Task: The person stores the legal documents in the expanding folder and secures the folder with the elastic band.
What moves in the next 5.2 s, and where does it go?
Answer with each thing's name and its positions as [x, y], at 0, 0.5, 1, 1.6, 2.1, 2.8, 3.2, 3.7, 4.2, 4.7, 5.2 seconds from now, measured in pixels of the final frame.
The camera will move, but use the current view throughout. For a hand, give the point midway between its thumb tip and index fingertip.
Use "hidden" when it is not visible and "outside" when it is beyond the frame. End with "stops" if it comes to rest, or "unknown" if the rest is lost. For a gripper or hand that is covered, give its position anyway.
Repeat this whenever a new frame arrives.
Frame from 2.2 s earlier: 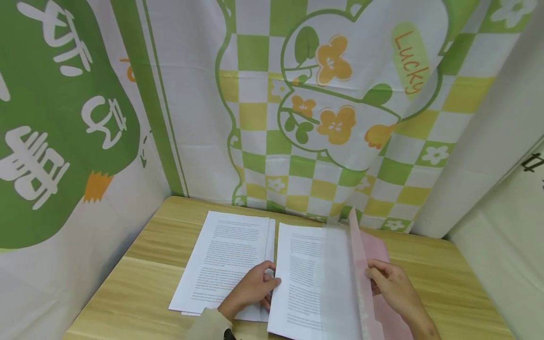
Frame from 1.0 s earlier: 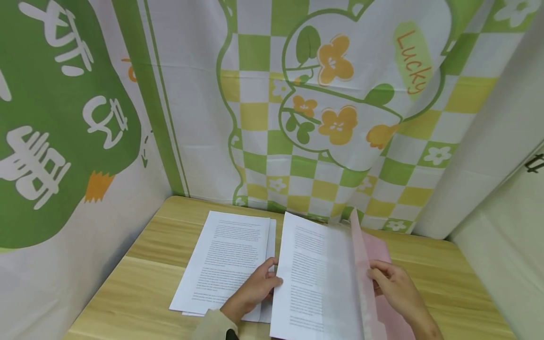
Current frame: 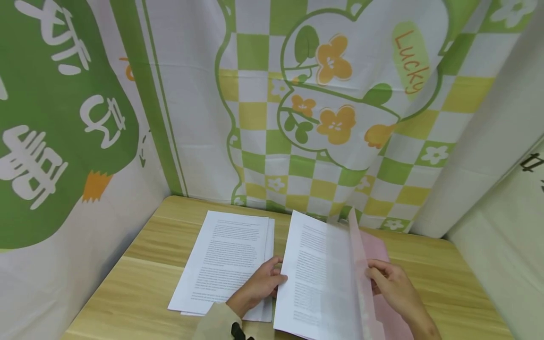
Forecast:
white printed document: [320, 279] [327, 281] [334, 281] stops
left hand: [293, 268] [305, 273] [318, 278] [321, 286] [325, 288] [321, 287] [321, 283] [308, 275] [269, 265] [217, 260] [204, 267]

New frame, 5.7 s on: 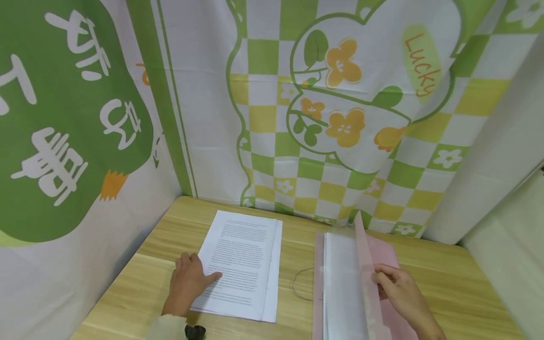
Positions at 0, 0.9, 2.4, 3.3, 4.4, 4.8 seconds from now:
white printed document: [233, 263] [233, 263] [233, 263] [238, 254] [275, 261] [282, 269]
left hand: [212, 267] [208, 260] [203, 251] [206, 255] [242, 258] [249, 260]

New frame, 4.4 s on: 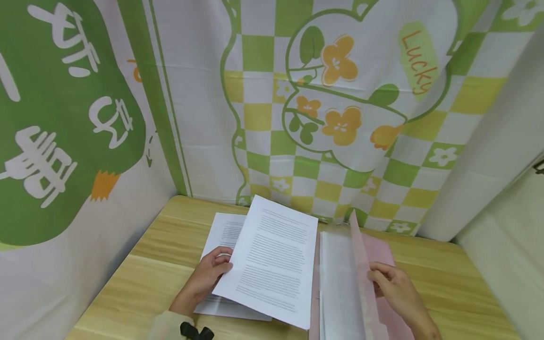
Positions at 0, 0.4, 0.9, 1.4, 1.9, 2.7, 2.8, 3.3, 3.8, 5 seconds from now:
white printed document: [271, 261] [278, 268] [284, 271] [296, 272] [304, 272] [320, 277] [322, 278] [331, 280] [332, 281] [334, 285]
left hand: [238, 258] [245, 260] [251, 258] [262, 260] [271, 262] [288, 272] [291, 273] [301, 277] [311, 280] [323, 286]

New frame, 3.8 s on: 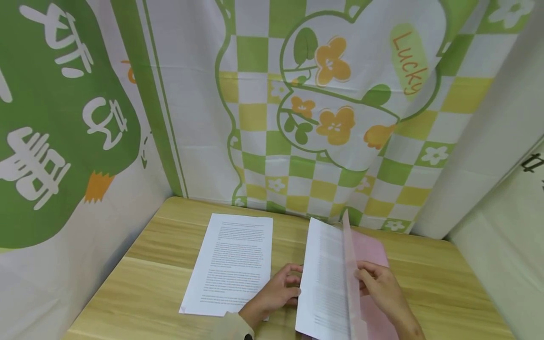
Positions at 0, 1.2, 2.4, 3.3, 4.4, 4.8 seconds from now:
left hand: [307, 279] [319, 284] [286, 274] [215, 266] [213, 265] [206, 255]
right hand: [357, 266] [355, 265] [350, 267] [343, 267] stops

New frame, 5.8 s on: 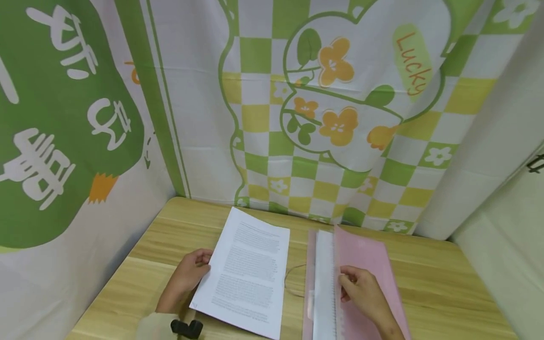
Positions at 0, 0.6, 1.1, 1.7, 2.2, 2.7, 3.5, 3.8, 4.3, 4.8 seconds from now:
white printed document: [246, 271] [249, 257] [271, 264] [294, 273] [304, 275] [310, 278] [314, 280] [314, 280] [315, 278] [319, 280]
left hand: [216, 259] [218, 254] [239, 257] [261, 260] [272, 261] [284, 268] [293, 271] [293, 271] [296, 271] [305, 275]

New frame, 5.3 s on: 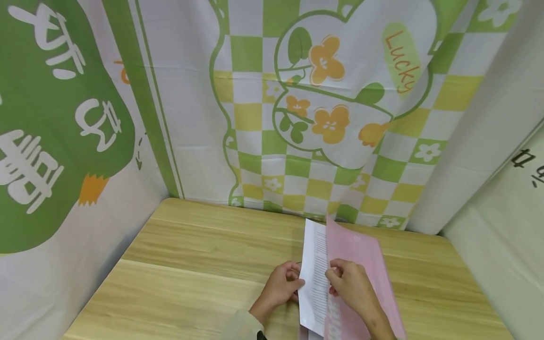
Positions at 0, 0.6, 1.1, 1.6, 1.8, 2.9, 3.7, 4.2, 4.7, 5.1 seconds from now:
left hand: [308, 276] [313, 278] [319, 279] [320, 281] [319, 279] [282, 271] [297, 278] [315, 272] [323, 279] [326, 279]
right hand: [331, 266] [329, 268] [329, 267] [328, 269] [328, 270] [337, 282] [337, 288] stops

